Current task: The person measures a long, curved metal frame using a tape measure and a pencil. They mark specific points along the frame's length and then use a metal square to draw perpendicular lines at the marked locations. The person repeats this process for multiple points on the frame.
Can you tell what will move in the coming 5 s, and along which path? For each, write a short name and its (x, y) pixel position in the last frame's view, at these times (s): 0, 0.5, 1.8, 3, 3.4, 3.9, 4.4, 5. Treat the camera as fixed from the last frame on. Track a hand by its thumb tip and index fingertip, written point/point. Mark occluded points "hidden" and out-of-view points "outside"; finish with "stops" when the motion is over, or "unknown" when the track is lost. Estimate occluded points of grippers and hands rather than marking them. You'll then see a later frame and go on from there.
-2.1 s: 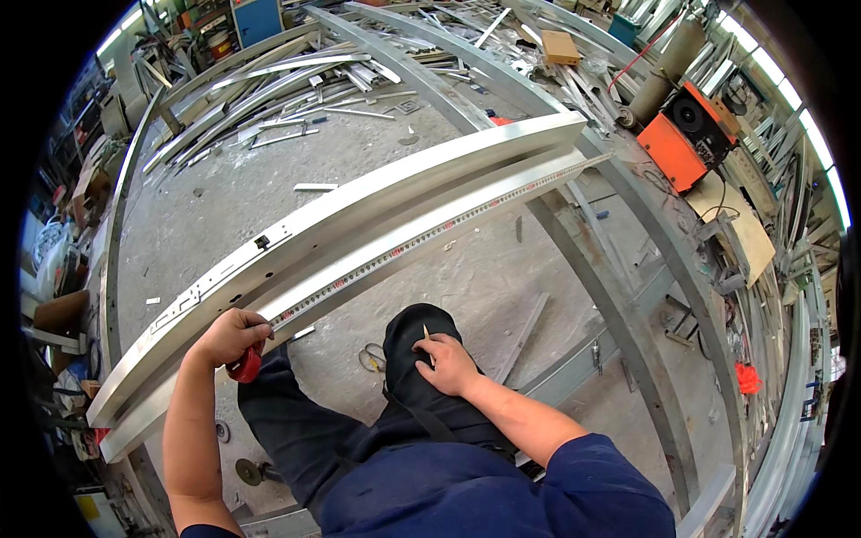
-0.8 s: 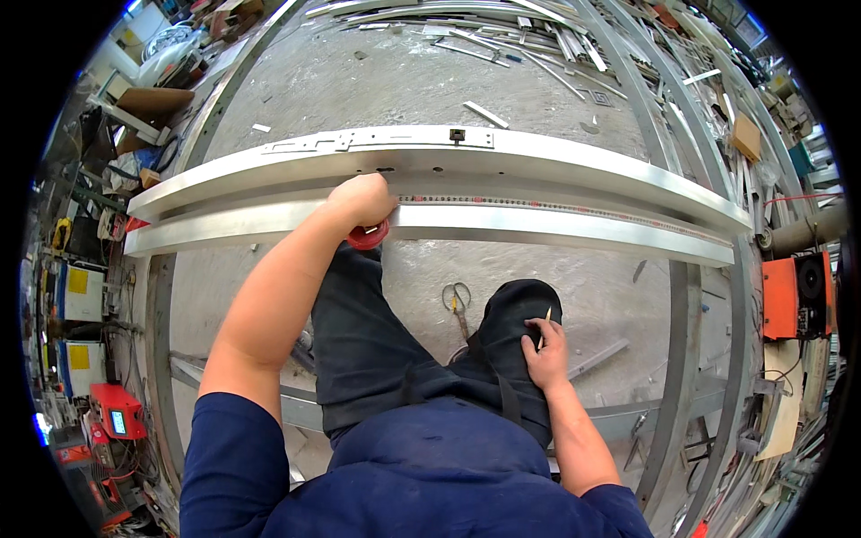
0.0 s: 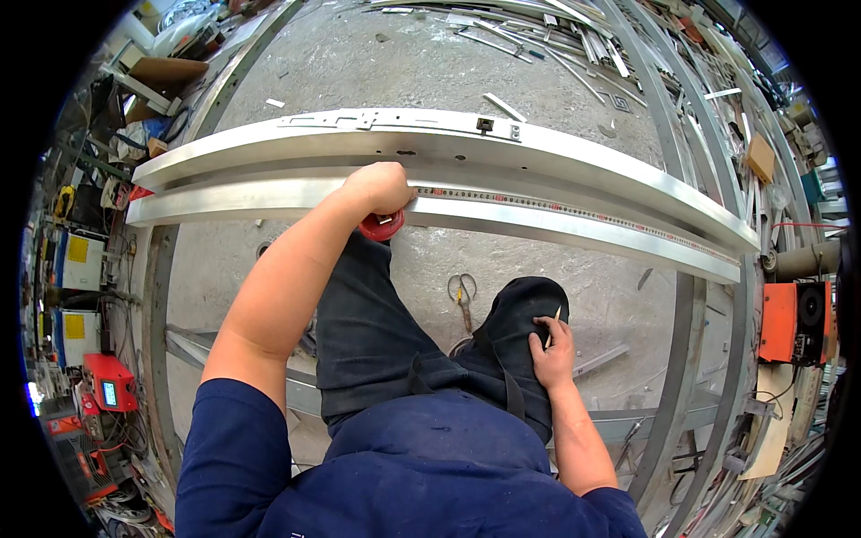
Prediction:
wooden pencil: (553, 327) (554, 327) (554, 327) (554, 327) (553, 327) (553, 326) (554, 327) (595, 284)
right hand: (534, 337)/(540, 322) (534, 338)/(539, 323) (535, 337)/(539, 323) (535, 338)/(539, 323) (534, 337)/(539, 323) (533, 338)/(539, 323) (534, 337)/(539, 323) (568, 288)/(581, 270)

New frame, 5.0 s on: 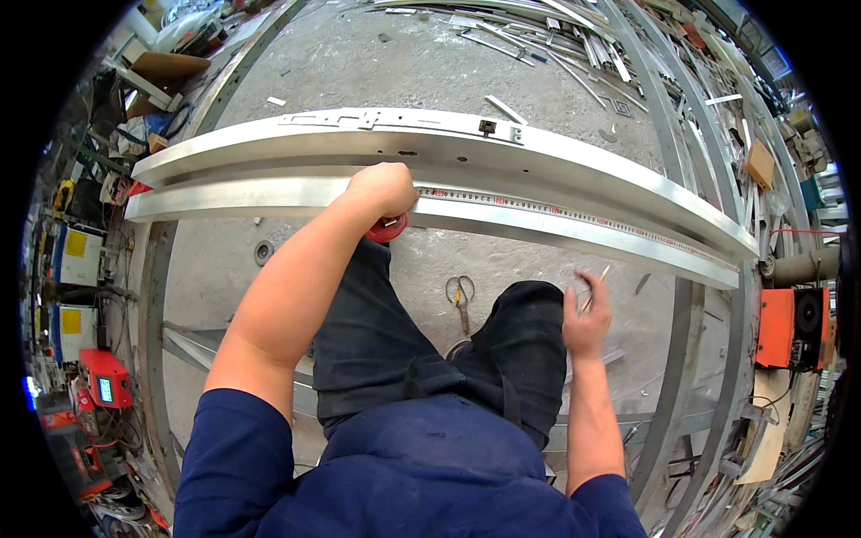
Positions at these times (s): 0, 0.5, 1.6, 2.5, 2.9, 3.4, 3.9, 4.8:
wooden pencil: (595, 288) (585, 217) stops
right hand: (567, 291)/(581, 273) (546, 236)/(567, 213) stops

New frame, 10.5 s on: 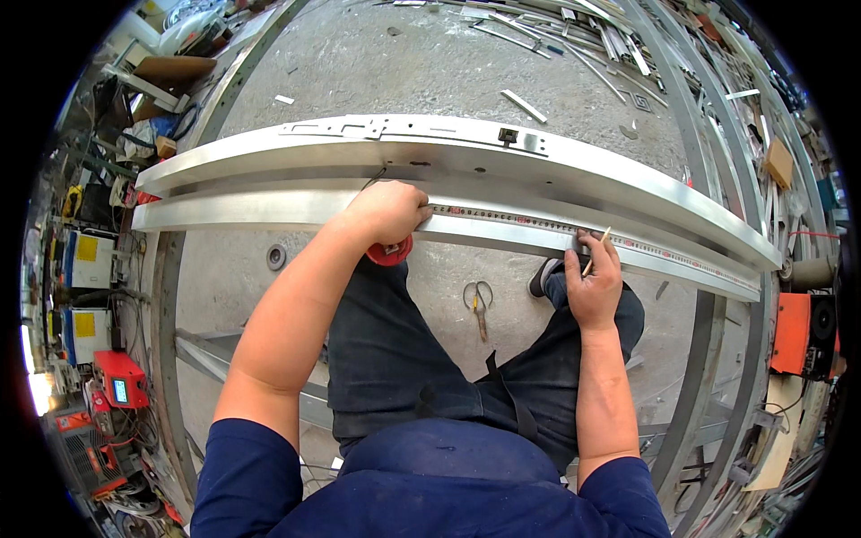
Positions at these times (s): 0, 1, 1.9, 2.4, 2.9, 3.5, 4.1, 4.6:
red tape measure: (390, 249) (390, 249) (390, 250) (392, 250) (395, 249) (388, 250) (384, 250) (424, 251)
wooden pencil: (596, 252) (598, 251) (597, 251) (596, 251) (596, 251) (561, 238) (508, 214) (496, 213)
right hand: (570, 255)/(581, 239) (571, 253)/(582, 238) (572, 253)/(582, 238) (571, 253)/(582, 239) (571, 253)/(582, 239) (563, 229)/(550, 222) (496, 213)/(493, 215) (487, 213)/(487, 212)

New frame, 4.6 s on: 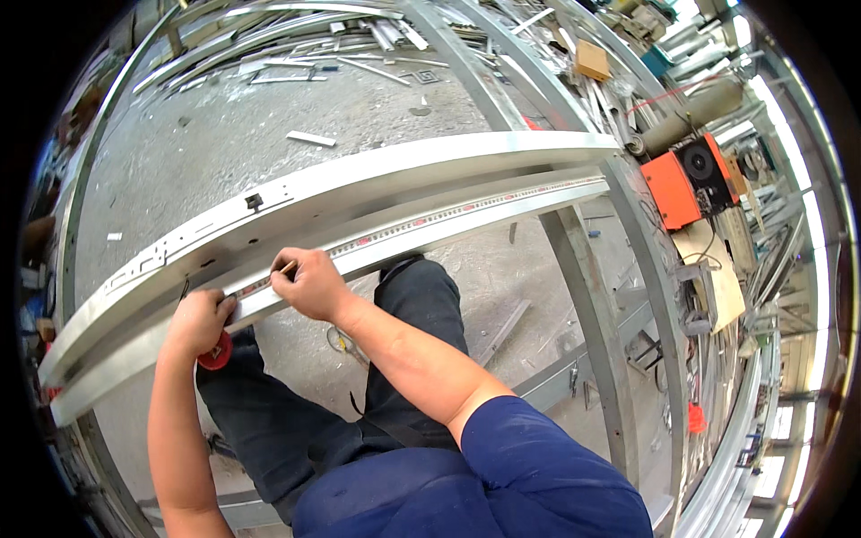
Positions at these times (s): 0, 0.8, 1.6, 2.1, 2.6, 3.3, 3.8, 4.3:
red tape measure: (214, 352) (217, 353) (270, 471) (255, 507) (251, 506) (254, 510) (250, 518) (250, 518)
wooden pencil: (284, 270) (318, 253) (360, 331) (361, 336) (366, 336) (363, 335) (357, 332) hidden
left hand: (231, 301)/(222, 313) (240, 296)/(228, 308) (300, 429)/(299, 425) (268, 459)/(269, 457) (228, 478)/(229, 489) (264, 498)/(244, 492) (140, 306)/(120, 280) (148, 276)/(139, 247)
right hand: (275, 276)/(277, 274) (306, 257)/(302, 259) (349, 335)/(349, 337) (351, 341)/(357, 341) (354, 336)/(360, 337) (351, 345)/(357, 342) stops

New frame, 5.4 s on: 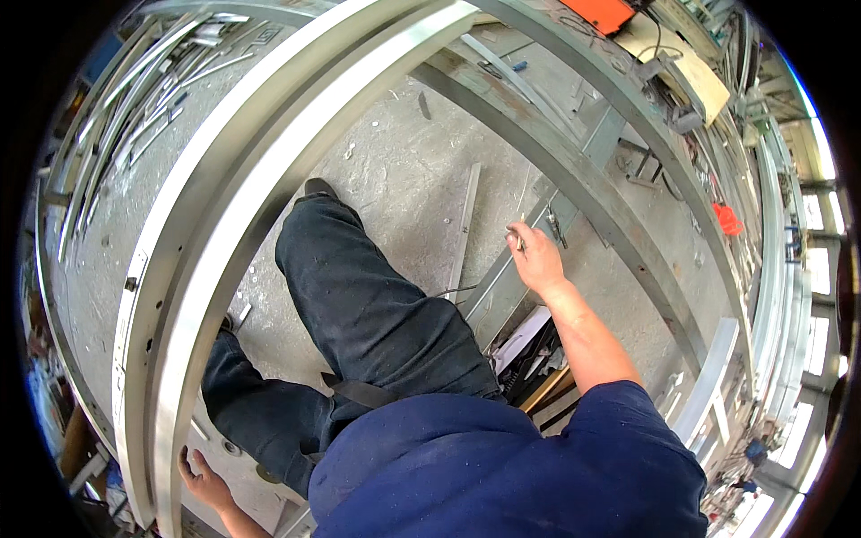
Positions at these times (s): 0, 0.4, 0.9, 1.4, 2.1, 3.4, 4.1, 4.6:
wooden pencil: (517, 239) (582, 266) (564, 271) hidden hidden (256, 394) (278, 378) (248, 370)
triangular metal square: hidden hidden (607, 220) (607, 220) hidden (299, 372) (299, 416) (278, 393)
left hand: (192, 452)/(181, 446) (245, 280)/(230, 250) (584, 199)/(594, 166) (598, 216)/(597, 187) (598, 211)/(594, 185) (329, 414)/(313, 395) (293, 480)/(294, 459) (244, 423)/(251, 413)
right hand: (510, 238)/(510, 230) (576, 256)/(574, 255) (559, 269)/(567, 268) (580, 231)/(596, 229) (557, 272)/(569, 262) (270, 430)/(239, 403) (287, 408)/(282, 390) (265, 392)/(250, 388)

